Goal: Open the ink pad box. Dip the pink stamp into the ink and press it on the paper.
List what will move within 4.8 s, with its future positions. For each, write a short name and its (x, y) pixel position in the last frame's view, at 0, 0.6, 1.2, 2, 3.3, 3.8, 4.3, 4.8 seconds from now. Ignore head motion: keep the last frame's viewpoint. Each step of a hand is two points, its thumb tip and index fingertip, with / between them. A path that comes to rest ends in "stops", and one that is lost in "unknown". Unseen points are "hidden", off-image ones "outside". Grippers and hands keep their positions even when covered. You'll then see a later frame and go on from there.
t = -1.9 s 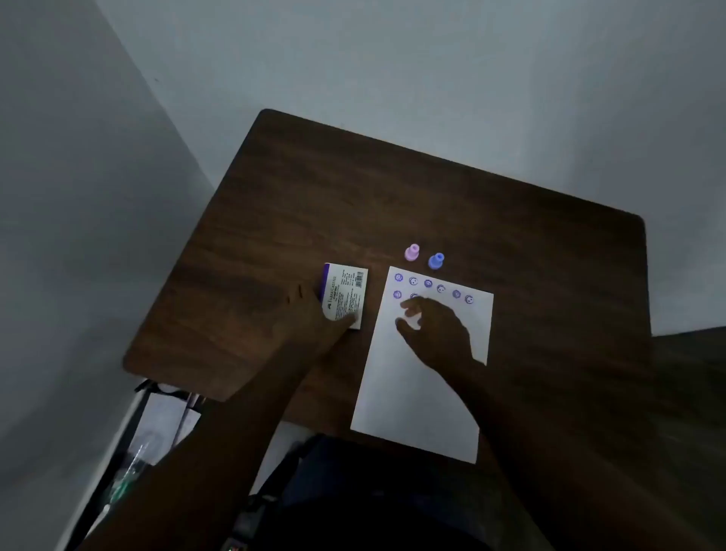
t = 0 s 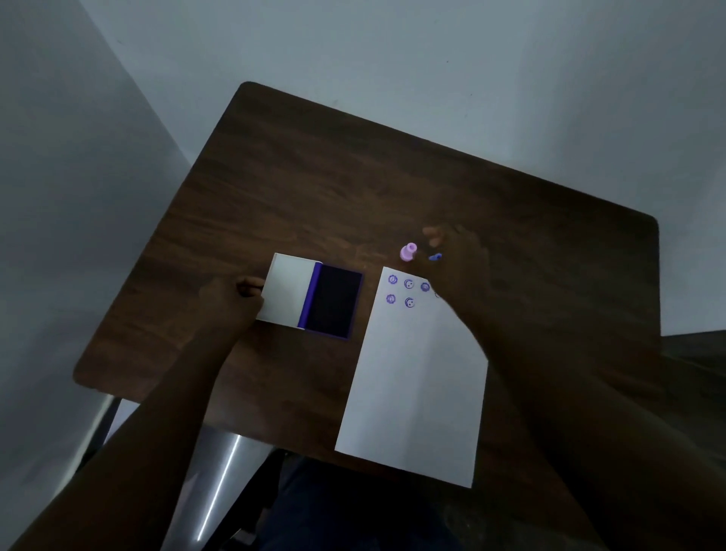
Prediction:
pink stamp: (408, 251) (383, 251) (377, 265) (336, 300) (448, 295) (440, 308) (431, 303) (429, 304)
pink stamp cap: hidden hidden (340, 268) (286, 255) (302, 256) (330, 257) (356, 273) (352, 261)
left hand: (256, 297)/(259, 288) (337, 273)/(338, 254) (347, 278)/(343, 263) (293, 260)/(284, 251) (307, 260)/(301, 250) (334, 262)/(330, 250) (358, 286)/(362, 265) (354, 275)/(355, 252)
right hand: (411, 244)/(424, 241) (385, 243)/(390, 250) (378, 265)/(376, 257) (334, 297)/(340, 288) (443, 291)/(446, 289) (439, 299)/(444, 300) (432, 302)/(438, 297) (432, 300)/(430, 299)

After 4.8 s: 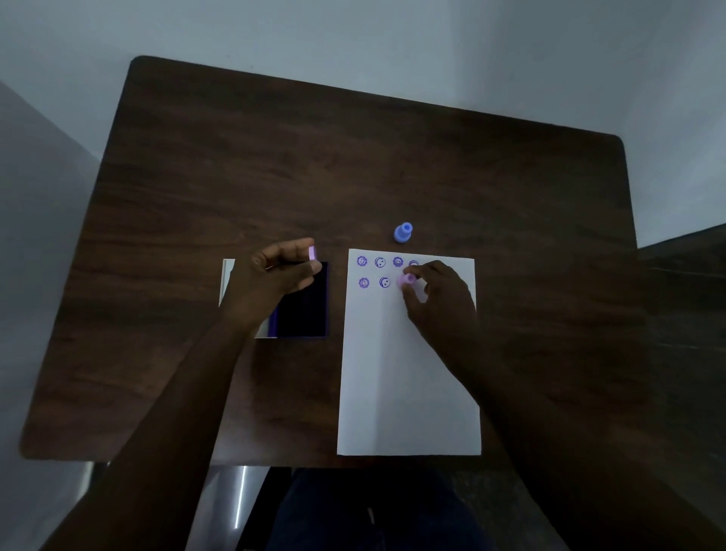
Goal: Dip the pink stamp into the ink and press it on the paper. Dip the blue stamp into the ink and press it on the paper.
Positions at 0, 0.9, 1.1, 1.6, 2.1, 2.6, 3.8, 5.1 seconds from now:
pink stamp: (406, 279) (408, 280) (492, 254) (486, 272) (389, 260) (384, 274) (379, 235) (362, 228)
pink stamp cap: (312, 253) (319, 244) (316, 240) (330, 246) (364, 262) (370, 274) hidden hidden
left hand: (317, 268)/(313, 242) (324, 258)/(322, 232) (321, 256)/(319, 229) (333, 261)/(334, 233) (368, 275)/(368, 249) (373, 286)/(370, 260) (305, 272)/(300, 255) (285, 266)/(282, 251)
right hand: (409, 275)/(407, 274) (409, 275)/(406, 276) (485, 253)/(490, 247) (487, 273)/(476, 272) (395, 259)/(393, 250) (387, 272)/(386, 260) (376, 228)/(379, 231) (399, 237)/(397, 235)

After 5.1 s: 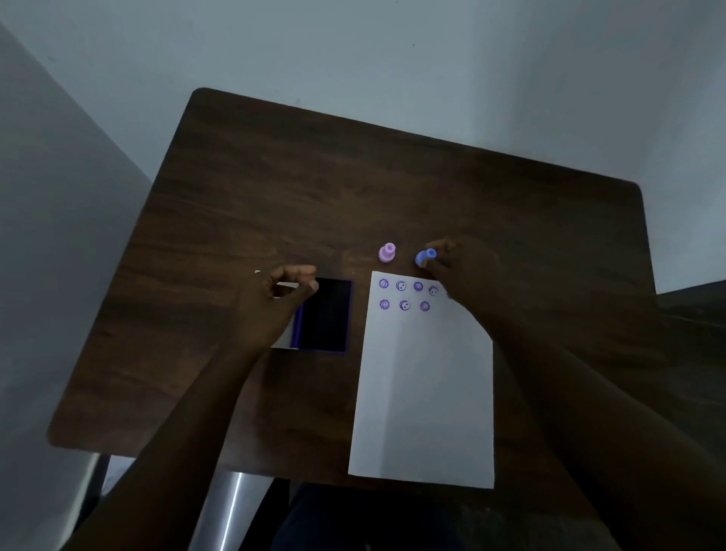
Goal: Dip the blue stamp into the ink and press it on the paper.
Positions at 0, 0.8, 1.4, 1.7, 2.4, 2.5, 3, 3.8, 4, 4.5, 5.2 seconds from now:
blue stamp: (425, 258) (395, 278) (424, 265) (363, 292) (326, 310) (326, 310) (327, 309) (452, 292) (452, 304) (449, 309) (447, 310)
blue stamp cap: hidden (387, 278) (348, 269) (284, 270) (263, 275) (262, 274) (264, 270) (312, 270) (321, 269) (331, 271) (335, 273)
left hand: (314, 281)/(313, 266) (390, 293)/(385, 259) (356, 285)/(352, 258) (295, 286)/(284, 258) (275, 287)/(263, 261) (275, 286)/(261, 260) (276, 282)/(263, 257) (319, 285)/(314, 257) (328, 284)/(325, 256) (337, 287)/(334, 257) (340, 289)/(337, 261)
right hand: (421, 262)/(419, 261) (406, 277)/(393, 284) (433, 268)/(424, 267) (359, 293)/(365, 283) (326, 315)/(330, 300) (327, 315)/(330, 300) (323, 312)/(327, 301) (451, 290)/(456, 279) (448, 298)/(455, 296) (447, 308)/(455, 301) (445, 310)/(448, 304)

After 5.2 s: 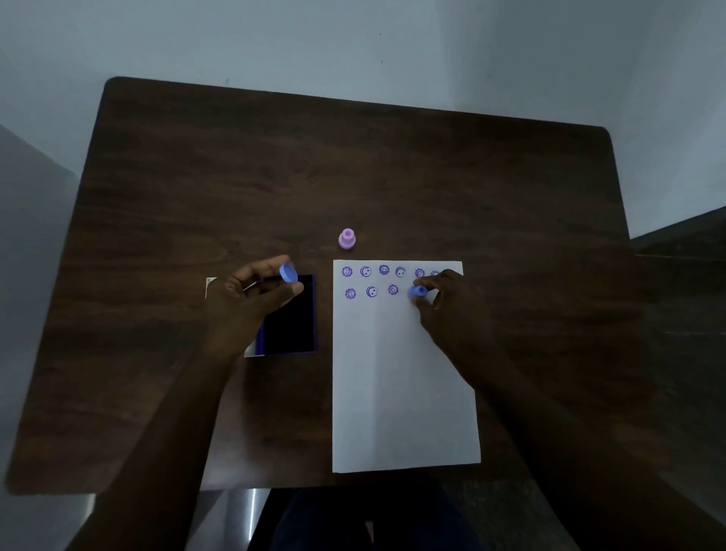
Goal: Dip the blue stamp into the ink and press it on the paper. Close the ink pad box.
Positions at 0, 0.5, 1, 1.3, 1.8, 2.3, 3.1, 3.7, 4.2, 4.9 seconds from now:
blue stamp: (417, 292) (418, 293) (469, 268) (464, 273) (364, 281) (360, 290) (358, 295) (385, 247) (378, 236) (378, 237)
blue stamp cap: (288, 273) (291, 273) (289, 278) (305, 276) (337, 287) (344, 294) (344, 300) hidden hidden hidden
left hand: (296, 289)/(288, 260) (302, 289)/(293, 261) (300, 295)/(290, 265) (314, 293)/(307, 263) (347, 305)/(341, 275) (352, 310)/(346, 277) (349, 314)/(341, 289) (297, 299)/(292, 275) (272, 301)/(269, 280) (256, 295)/(253, 280)
right hand: (415, 292)/(418, 285) (416, 294)/(417, 285) (461, 270)/(465, 261) (469, 279)/(454, 276) (371, 281)/(371, 266) (367, 292)/(364, 272) (363, 299)/(361, 280) (384, 248)/(391, 226) (380, 240)/(379, 226) (380, 255)/(388, 231)

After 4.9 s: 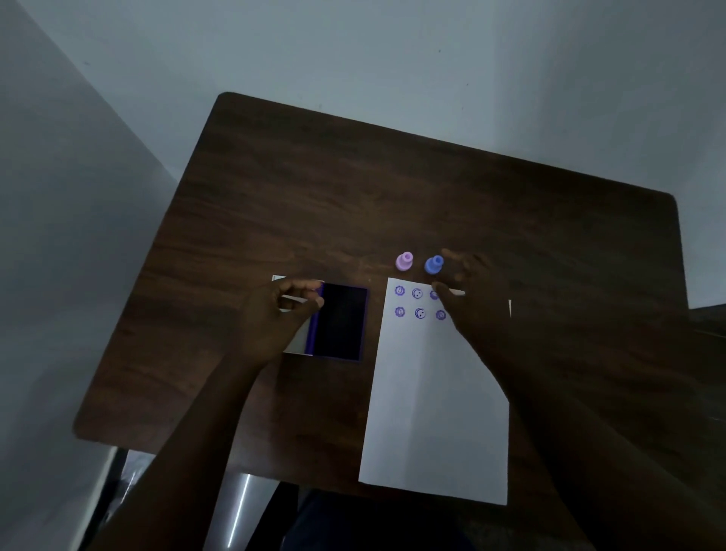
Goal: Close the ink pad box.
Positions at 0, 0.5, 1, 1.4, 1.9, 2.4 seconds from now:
ink pad box with hinged white lid: (315, 319) (317, 319) (315, 320) (341, 323) (354, 327) (362, 325)
left hand: (318, 299)/(316, 284) (275, 307)/(264, 296) (272, 307)/(266, 295) (356, 317)/(334, 296) (373, 324)/(339, 296) (378, 327)/(342, 296)
right hand: (436, 282)/(446, 260) (367, 323)/(369, 315) (372, 326)/(368, 317) (378, 327)/(368, 319) (377, 331)/(368, 321) (404, 330)/(396, 327)

